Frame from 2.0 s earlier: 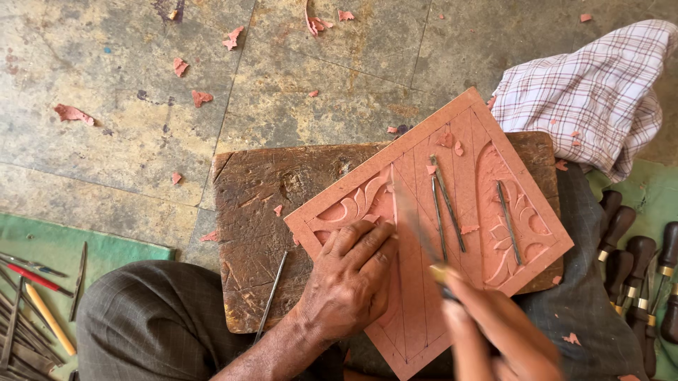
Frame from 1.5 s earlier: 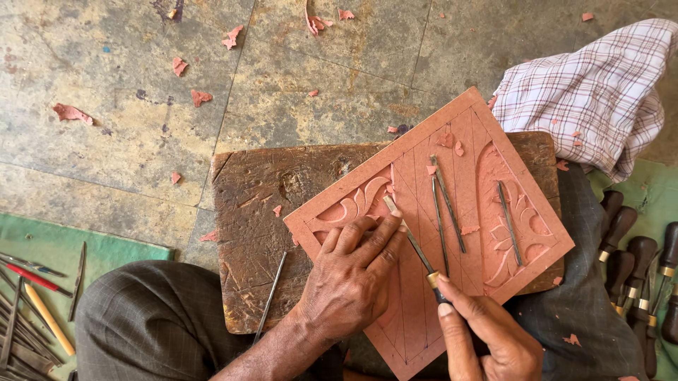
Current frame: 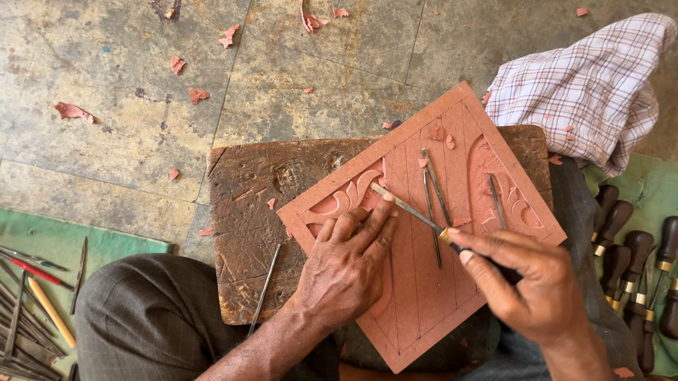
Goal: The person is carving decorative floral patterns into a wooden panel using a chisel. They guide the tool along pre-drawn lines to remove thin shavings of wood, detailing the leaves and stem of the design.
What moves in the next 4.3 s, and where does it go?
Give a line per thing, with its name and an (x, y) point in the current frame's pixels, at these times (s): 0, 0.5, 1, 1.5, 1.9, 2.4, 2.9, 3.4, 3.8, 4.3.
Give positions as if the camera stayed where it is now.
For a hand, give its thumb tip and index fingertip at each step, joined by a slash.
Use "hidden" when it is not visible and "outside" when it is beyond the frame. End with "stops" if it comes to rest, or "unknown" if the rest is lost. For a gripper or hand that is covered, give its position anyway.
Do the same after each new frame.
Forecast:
flat chisel with black handle and brass ferrule: (438, 229) (445, 241) (444, 232) (445, 237) (446, 237) (457, 236) (442, 241) (439, 234) (439, 243) (450, 297)
left hand: (373, 255)/(391, 213) (373, 260)/(393, 220) (373, 254)/(389, 215) (375, 261)/(392, 221) (376, 263)/(392, 224) (379, 255)/(389, 236) (377, 260)/(391, 236) (374, 262)/(388, 237) (375, 272)/(387, 250) (382, 295)/(393, 283)
right hand: (470, 258)/(459, 232) (476, 270)/(466, 245) (476, 258)/(464, 235) (480, 263)/(466, 239) (479, 264)/(466, 240) (484, 268)/(475, 237) (475, 270)/(464, 241) (479, 259)/(468, 235) (475, 271)/(466, 240) (469, 344)/(471, 312)

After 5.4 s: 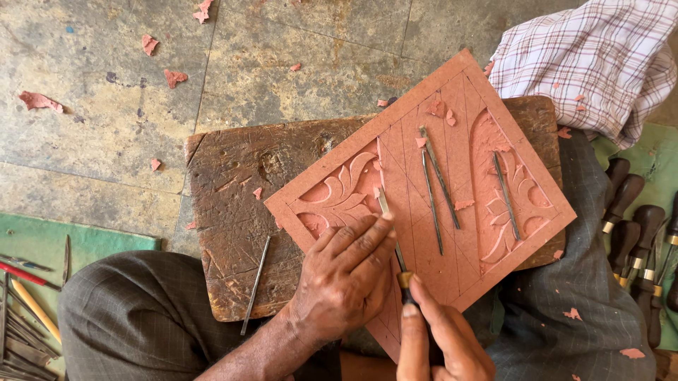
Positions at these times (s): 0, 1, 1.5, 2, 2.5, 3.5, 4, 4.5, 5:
flat chisel with black handle and brass ferrule: (404, 270) (409, 281) (411, 264) (418, 282) (428, 279) (437, 279) (431, 280) (420, 269) (428, 256)
left hand: (381, 264)/(392, 231) (384, 270)/(391, 247) (383, 263)/(394, 233) (383, 267)/(392, 245) (384, 267)/(394, 244) (378, 266)/(383, 254) (363, 234)/(334, 186) (381, 269)/(395, 227) (386, 262)/(394, 216)
right hand: (411, 306)/(416, 277) (422, 322)/(424, 293) (424, 303)/(428, 274) (431, 317)/(433, 291) (446, 306)/(446, 281) (471, 313)/(470, 279) (453, 312)/(454, 283) (438, 302)/(440, 275) (449, 290)/(449, 261)

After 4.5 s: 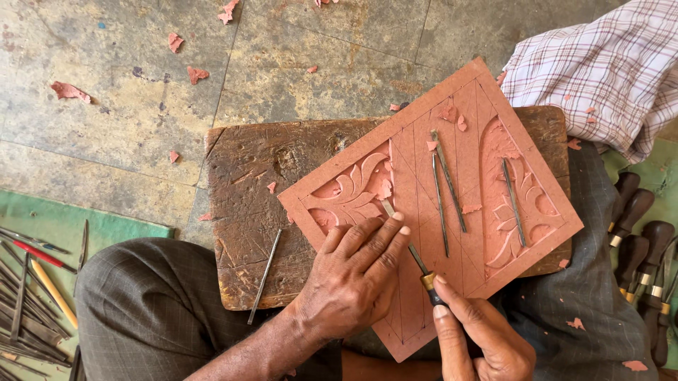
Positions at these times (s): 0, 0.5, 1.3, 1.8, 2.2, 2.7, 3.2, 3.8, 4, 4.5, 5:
flat chisel with black handle and brass ferrule: (425, 272) (433, 259) (426, 267) (431, 264) (426, 242) (433, 254) (441, 237) (423, 263) (423, 257) (425, 261) (479, 237)
left hand: (386, 269)/(403, 228) (392, 264)/(402, 217) (392, 261)/(403, 226) (390, 257)/(404, 219) (392, 252)/(400, 210) (390, 254)/(401, 214) (392, 250)/(395, 204) (397, 263)/(401, 221) (398, 258)/(401, 214) (394, 257)/(402, 219) (385, 205)/(363, 196)
right hand: (441, 305)/(444, 279) (452, 294)/(454, 264) (443, 301)/(445, 272) (447, 291)/(451, 262) (450, 275)/(447, 245) (456, 288)/(453, 258) (470, 271)/(468, 239) (437, 297)/(442, 270) (438, 289)/(441, 260) (440, 294)/(441, 264) (492, 279)/(499, 250)

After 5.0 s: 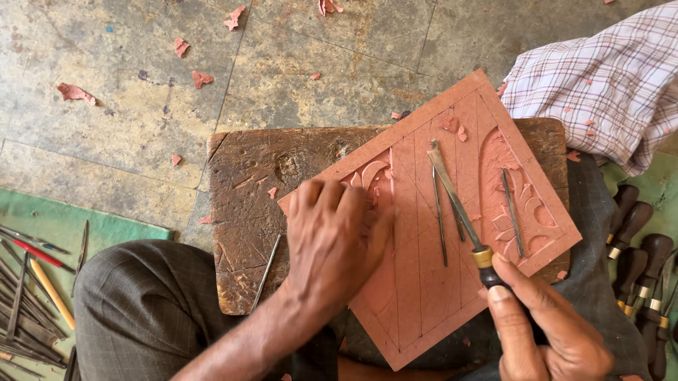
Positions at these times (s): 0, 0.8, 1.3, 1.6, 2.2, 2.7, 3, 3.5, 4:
flat chisel with black handle and brass ferrule: (478, 247) (457, 245) (461, 240) (460, 239) (458, 247) (454, 251) (452, 248) (437, 239) (453, 244)
left hand: (385, 213)/(363, 203) (407, 270)/(409, 227) (412, 270)/(411, 227) (411, 269)/(411, 226) (406, 268)/(400, 227) (403, 259)/(388, 240) (408, 265)/(403, 224) (401, 259)/(395, 221) (403, 263)/(404, 226)
right hand: (489, 289)/(497, 260) (491, 274)/(479, 248) (500, 268)/(485, 244) (497, 266)/(482, 244) (494, 280)/(484, 246) (486, 283)/(477, 252) (486, 279)/(475, 253) (469, 265)/(459, 238) (486, 274)/(476, 246)

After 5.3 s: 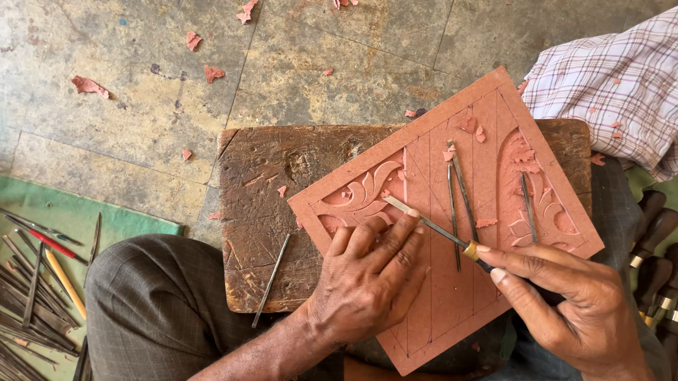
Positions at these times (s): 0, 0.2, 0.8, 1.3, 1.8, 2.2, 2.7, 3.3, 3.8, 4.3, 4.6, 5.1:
flat chisel with black handle and brass ferrule: (464, 244) (456, 244) (475, 233) (479, 227) (506, 233) (479, 224) (488, 260) (484, 285) (447, 330) (415, 303) (414, 301) (414, 296)
left hand: (417, 267)/(415, 232) (415, 266)/(414, 233) (424, 277)/(425, 230) (425, 275)/(424, 227) (410, 274)/(419, 248) (418, 271)/(421, 233) (403, 283)/(403, 277) (416, 287)/(390, 308) (417, 291)/(393, 305) (412, 276)/(390, 280) (411, 275)/(389, 282) (412, 268)/(388, 278)
right hand: (504, 278)/(491, 253) (495, 276)/(482, 249) (523, 263)/(504, 238) (526, 253)/(505, 231) (531, 273)/(514, 246) (530, 251)/(509, 230) (544, 291)/(522, 256) (501, 338)/(506, 301) outside/(454, 351) (420, 354)/(421, 323) (419, 349)/(421, 319) (419, 344)/(418, 314)

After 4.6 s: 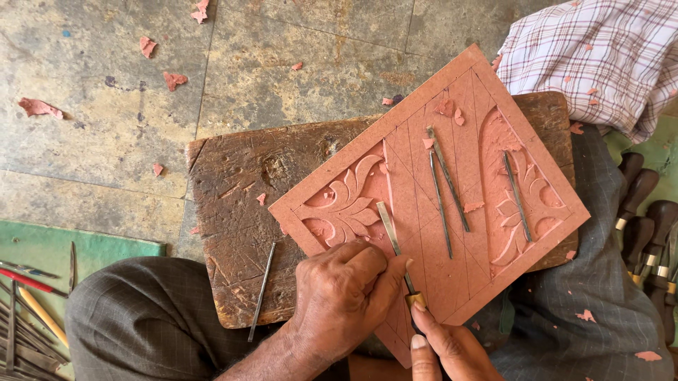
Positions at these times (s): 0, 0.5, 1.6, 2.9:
flat chisel with black handle and brass ferrule: (411, 290) (411, 286) (414, 278) (420, 274)
left hand: (405, 267)/(383, 276) (405, 260)/(382, 272) (405, 250)/(381, 265) (410, 248)/(379, 260)
right hand: (421, 337)/(420, 307) (420, 332)/(416, 303) (425, 320)/(422, 290) (434, 315)/(431, 285)

